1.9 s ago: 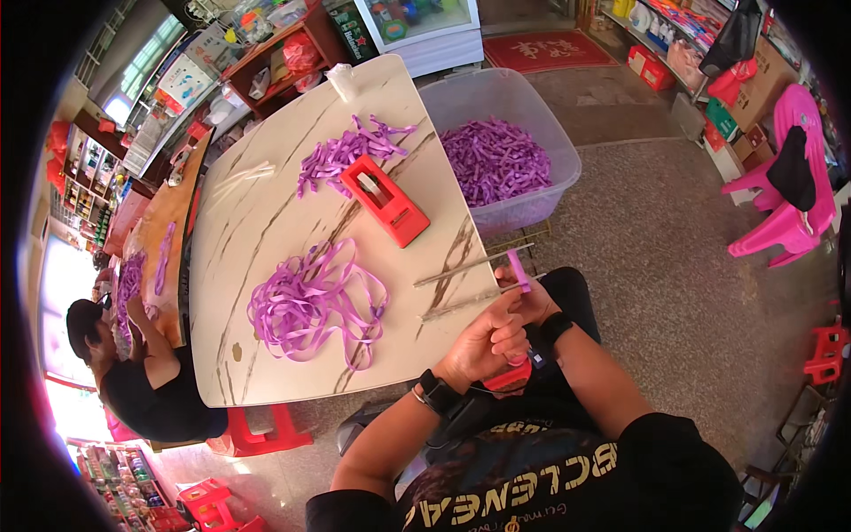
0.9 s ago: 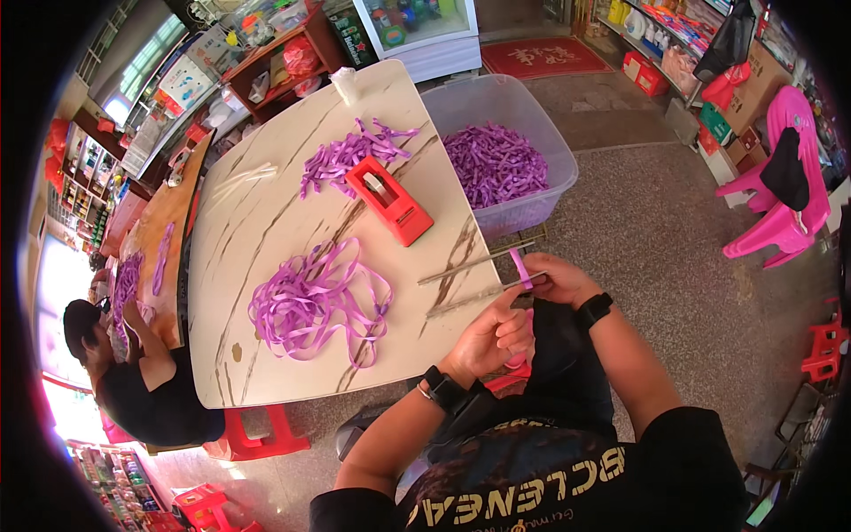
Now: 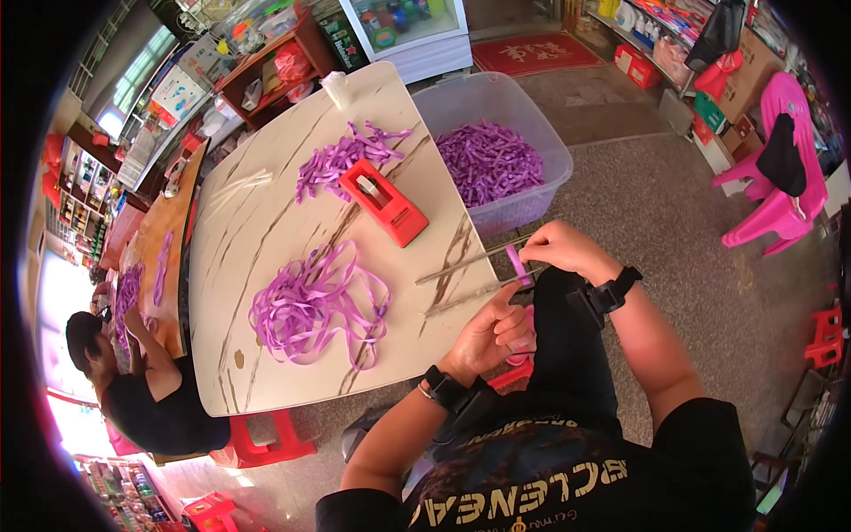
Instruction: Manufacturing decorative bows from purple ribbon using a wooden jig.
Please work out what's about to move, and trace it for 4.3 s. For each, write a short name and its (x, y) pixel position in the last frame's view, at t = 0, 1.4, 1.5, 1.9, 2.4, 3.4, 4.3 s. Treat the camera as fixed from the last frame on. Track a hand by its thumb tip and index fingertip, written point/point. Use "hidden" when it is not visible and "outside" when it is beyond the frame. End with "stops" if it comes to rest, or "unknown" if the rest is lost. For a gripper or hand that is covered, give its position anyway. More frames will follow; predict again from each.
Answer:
folded purple ribbon bundle: (517, 265) (515, 265) (518, 265) (517, 264) (523, 265) (613, 235) (342, 163)
left hand: (511, 308)/(527, 281) (505, 311)/(524, 283) (507, 312)/(525, 282) (509, 309)/(523, 282) (516, 310)/(533, 281) (360, 313)/(387, 298) (373, 323)/(390, 311)
right hand: (522, 255)/(529, 258) (529, 253)/(524, 266) (536, 243)/(536, 259) (520, 260)/(530, 261) (515, 263)/(512, 266) (608, 223)/(607, 234) (346, 153)/(343, 159)

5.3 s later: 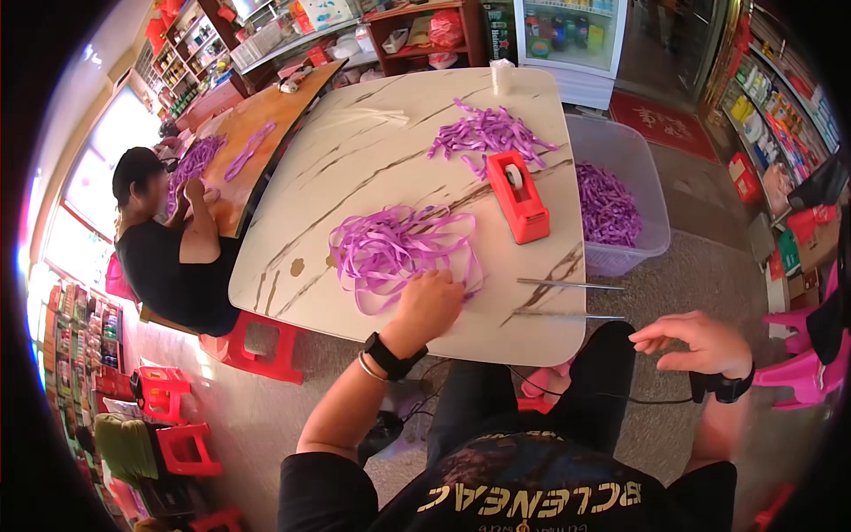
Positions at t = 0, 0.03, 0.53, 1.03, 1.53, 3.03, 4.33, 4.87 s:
purple ribbon loop with clasp: (428, 266) (428, 267) (379, 125) (605, 277) (607, 331) (576, 281) (622, 323) (629, 327)
left hand: (461, 307)/(458, 298) (458, 304)/(454, 296) (341, 57)/(361, 76) (569, 232)/(552, 265) (594, 303)/(586, 335) (526, 224)/(543, 258) (512, 324)/(504, 340) (514, 322)/(509, 340)
right hand: (659, 368)/(640, 337) (657, 371)/(639, 341) (626, 374)/(609, 347) (649, 282)/(625, 236) (632, 326)/(624, 324) (623, 369)/(618, 362) (670, 338)/(705, 297) (676, 345)/(721, 302)

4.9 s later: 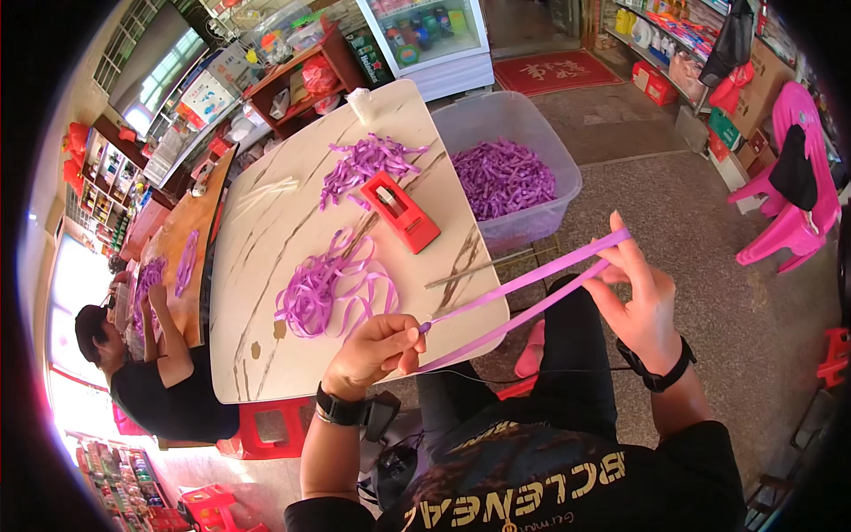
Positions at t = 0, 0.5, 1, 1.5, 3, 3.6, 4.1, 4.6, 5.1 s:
purple ribbon loop with clasp: (524, 289) (514, 338) (525, 326) (525, 331) (515, 270) (537, 313) (545, 343) (546, 345) (536, 263)
left hand: (413, 329)/(418, 347) (471, 351)/(468, 371) (479, 336)/(494, 345) (503, 351)/(507, 345) (505, 253)/(506, 250) (514, 255)/(505, 255) (513, 250)/(503, 247) (513, 252)/(504, 250) (512, 257)/(505, 257)
right hand: (594, 282)/(617, 218) (496, 370)/(487, 285) (506, 333)/(507, 330) (541, 310)/(551, 331) (527, 275)/(523, 277) (554, 370)/(554, 374) (572, 439)/(567, 433) (572, 445)/(570, 440) (572, 226)/(548, 227)

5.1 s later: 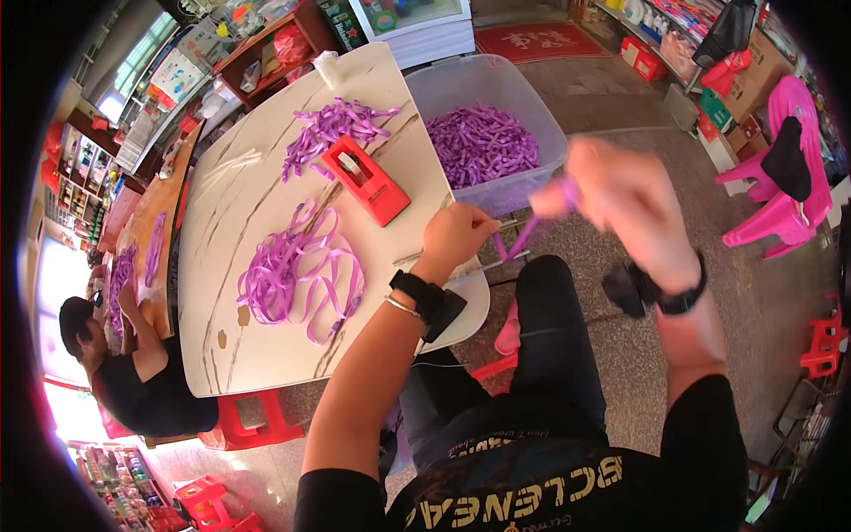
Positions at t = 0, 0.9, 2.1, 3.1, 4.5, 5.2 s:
purple ribbon loop with clasp: (523, 237) (507, 255) (499, 220) (503, 250) stops
left hand: (494, 228)/(486, 229) (496, 227)/(492, 224) (482, 217)/(477, 224) (498, 229)/(488, 230) (489, 282)/(502, 271) (506, 288)/(511, 274)
right hand: (576, 194)/(545, 195) (486, 213)/(491, 224) (495, 168)/(479, 186) (508, 268)/(507, 273) (465, 198)/(469, 219) (371, 169)/(377, 169)

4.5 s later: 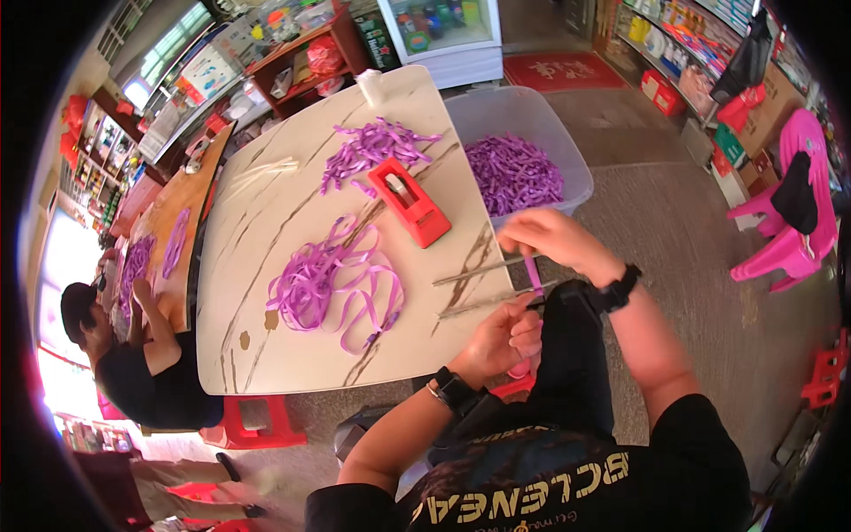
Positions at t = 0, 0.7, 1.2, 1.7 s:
small piece of clear tape: hidden (412, 191) (443, 228) (491, 227)
left hand: (521, 306)/(534, 296) (538, 312)/(542, 300) (536, 313)/(542, 301) (537, 313)/(550, 291)
right hand: (508, 228)/(507, 247) (419, 191)/(423, 192) (440, 233)/(449, 232) (501, 234)/(508, 232)

